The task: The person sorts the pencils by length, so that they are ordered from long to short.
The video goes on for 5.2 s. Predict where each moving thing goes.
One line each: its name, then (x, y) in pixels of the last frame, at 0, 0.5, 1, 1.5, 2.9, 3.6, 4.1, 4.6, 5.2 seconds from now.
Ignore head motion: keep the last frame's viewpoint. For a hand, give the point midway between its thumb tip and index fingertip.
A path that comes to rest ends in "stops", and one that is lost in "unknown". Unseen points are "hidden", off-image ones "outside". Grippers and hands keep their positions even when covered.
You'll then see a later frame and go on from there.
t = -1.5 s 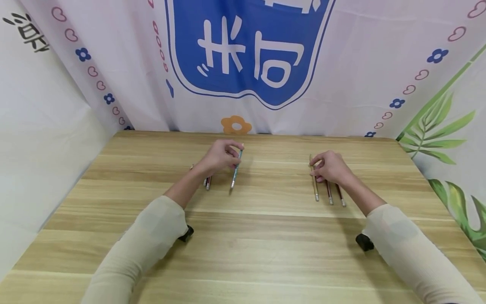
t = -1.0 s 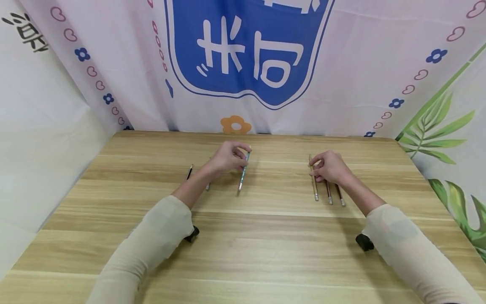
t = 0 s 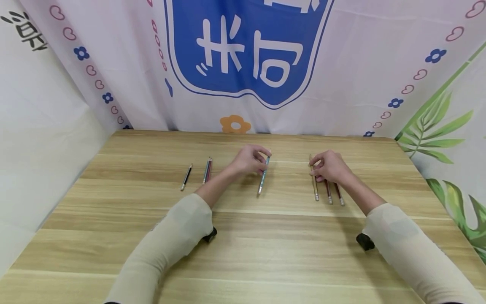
teal pencil: (264, 175) (275, 176) (286, 176) (295, 177) (300, 177) stops
left hand: (262, 163) (272, 165) (282, 165) (291, 166) (296, 167) (285, 165) (272, 161) (257, 159) (240, 160)
right hand: (303, 170) (303, 170) (303, 170) (303, 170) (303, 170) (304, 169) (297, 163) (287, 164) (274, 165)

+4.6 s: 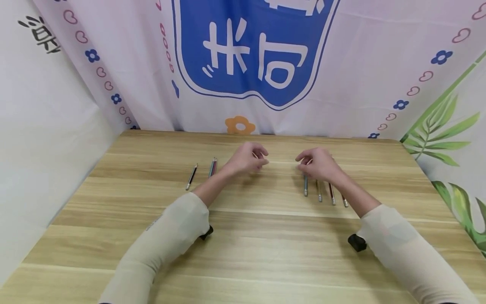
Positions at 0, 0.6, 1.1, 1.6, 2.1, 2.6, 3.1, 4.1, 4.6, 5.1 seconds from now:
short red pencil: (214, 170) (214, 170) (214, 170) (214, 170) (214, 170) (214, 170) (211, 174) (222, 171) (227, 171) (232, 170)
left hand: (261, 160) (245, 160) (228, 159) (212, 159) (201, 160) (199, 162) (200, 163) (204, 164) stops
right hand: (291, 164) (278, 165) (265, 168) (247, 169) (226, 169) (212, 165) (209, 165) (214, 170) (220, 171) (222, 168)

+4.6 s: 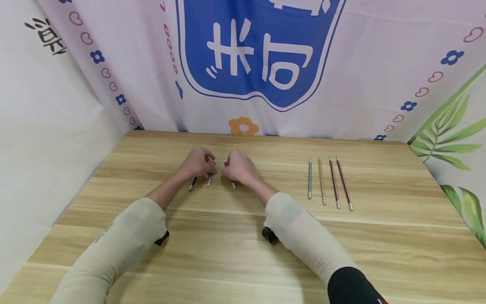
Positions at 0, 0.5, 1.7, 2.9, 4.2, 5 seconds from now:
short red pencil: (230, 175) (235, 173) (258, 177) (281, 176) (298, 177) (299, 177)
short blue pencil: (212, 173) (212, 172) (214, 172) (216, 170) (233, 172) (241, 171)
left hand: (209, 166) (209, 165) (212, 164) (215, 163) (231, 164) (239, 163)
right hand: (223, 172) (225, 170) (244, 168) (268, 168) (288, 170) (289, 171)

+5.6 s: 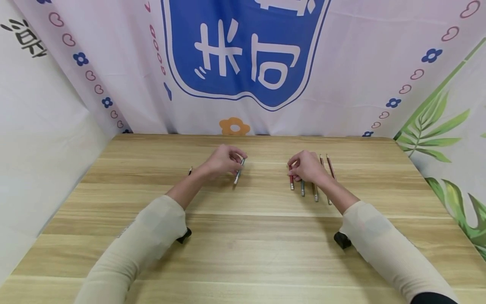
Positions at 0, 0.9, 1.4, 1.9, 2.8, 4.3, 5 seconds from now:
short blue pencil: (240, 171) (258, 174) (266, 174) (274, 174) (279, 174) stops
left hand: (238, 164) (256, 167) (263, 167) (271, 167) (275, 168) (275, 169) (246, 163)

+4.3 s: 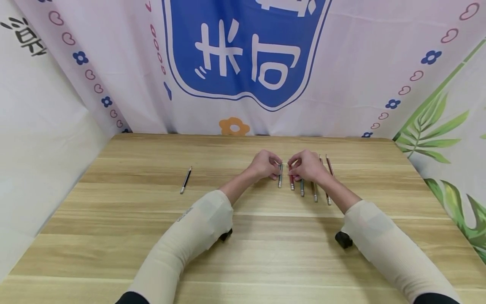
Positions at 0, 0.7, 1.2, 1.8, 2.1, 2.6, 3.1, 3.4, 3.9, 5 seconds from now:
short black pencil: (186, 180) (186, 180) (186, 180) (186, 180) (187, 179) (188, 180) (188, 180) (190, 178) (197, 175) (218, 171)
left hand: (275, 169) (246, 164) (213, 159) (186, 165) (185, 169) (186, 174) (186, 174) (188, 174) (195, 170) (214, 164)
right hand: (281, 170) (274, 167) (271, 171) stops

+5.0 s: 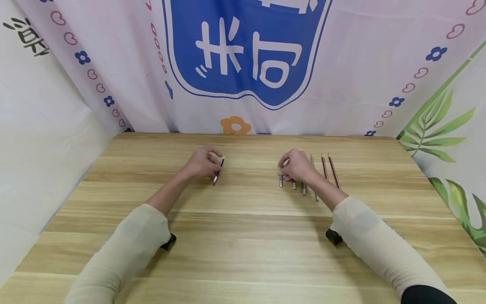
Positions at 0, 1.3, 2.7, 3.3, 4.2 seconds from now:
short black pencil: (219, 170) (244, 171) (266, 172) (269, 173) (270, 173)
left hand: (215, 163) (241, 166) (263, 167) (265, 168) (266, 170)

